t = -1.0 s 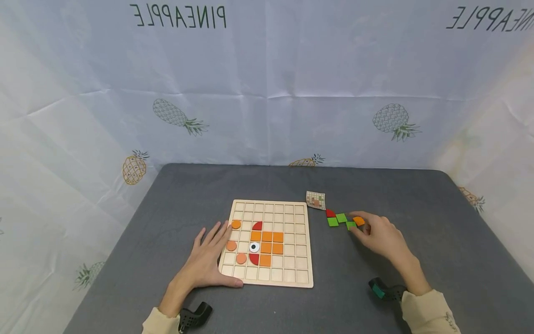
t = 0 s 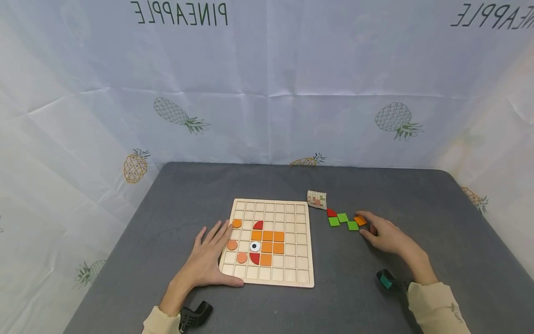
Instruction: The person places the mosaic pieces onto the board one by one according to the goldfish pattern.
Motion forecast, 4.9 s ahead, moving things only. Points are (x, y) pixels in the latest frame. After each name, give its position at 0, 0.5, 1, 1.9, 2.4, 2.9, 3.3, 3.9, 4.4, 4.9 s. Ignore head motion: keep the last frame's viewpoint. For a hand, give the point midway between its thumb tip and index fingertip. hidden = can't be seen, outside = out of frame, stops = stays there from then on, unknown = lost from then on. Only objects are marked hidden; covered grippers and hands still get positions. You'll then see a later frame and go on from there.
orange square tile: (360, 220) (362, 222) (363, 223) (354, 221) (332, 225) (315, 232) (300, 241) (283, 254) (278, 258) (279, 259)
right hand: (358, 226) (359, 227) (364, 226) (354, 225) (332, 231) (314, 237) (298, 247) (281, 261) (277, 263) (276, 264)

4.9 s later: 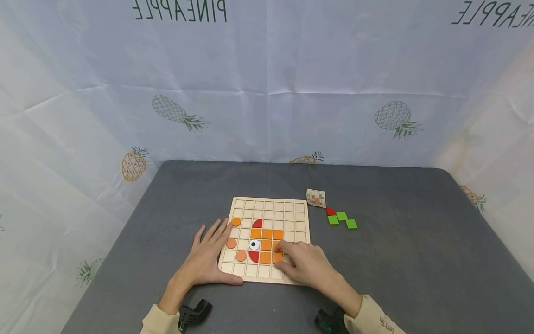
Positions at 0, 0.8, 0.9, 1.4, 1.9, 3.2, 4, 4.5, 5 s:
red quarter-circle tile: (330, 211) (330, 211) (330, 211) (330, 211) (330, 212) (321, 214) (319, 217) (319, 219) (312, 223)
right hand: (275, 262) (280, 255) (286, 248) (322, 215) (331, 214) (323, 221) (320, 219) (319, 221) (311, 229)

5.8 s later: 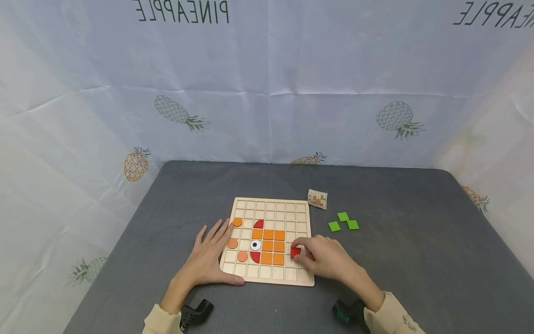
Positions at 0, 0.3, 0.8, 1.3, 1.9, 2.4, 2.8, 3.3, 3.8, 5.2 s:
green square tile: (335, 226) (335, 226) (335, 226) (335, 226) (335, 226) (335, 227) (335, 227) (334, 227) (330, 227) (292, 224)
right hand: (293, 258) (290, 264) (288, 264) (287, 264) (290, 258) (318, 233) (334, 229) (337, 230) (334, 231) (293, 229)

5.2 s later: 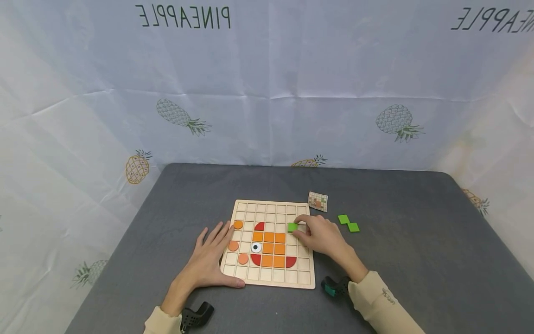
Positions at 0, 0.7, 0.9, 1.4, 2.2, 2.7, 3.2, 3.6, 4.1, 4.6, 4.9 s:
green square tile: (344, 219) (344, 219) (344, 219) (344, 219) (344, 219) (343, 219) (339, 218) (337, 219) (331, 218) (315, 214) (301, 214)
right hand: (293, 232) (292, 232) (295, 230) (308, 224) (347, 217) (346, 222) (341, 221) (339, 221) (333, 221) (316, 215) (301, 216)

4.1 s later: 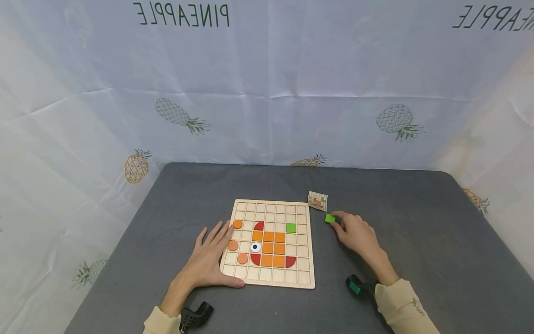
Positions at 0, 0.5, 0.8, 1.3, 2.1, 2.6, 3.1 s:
green square tile: (330, 218) (314, 213) (300, 214) (293, 216) stops
right hand: (333, 221) (316, 215) (301, 216) (294, 217) (291, 218) (294, 217) (319, 219)

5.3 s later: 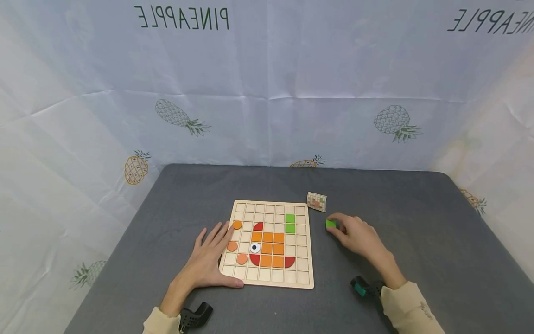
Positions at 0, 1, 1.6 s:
green square tile: (330, 224) (304, 227) hidden
right hand: (329, 227) (301, 232) unknown

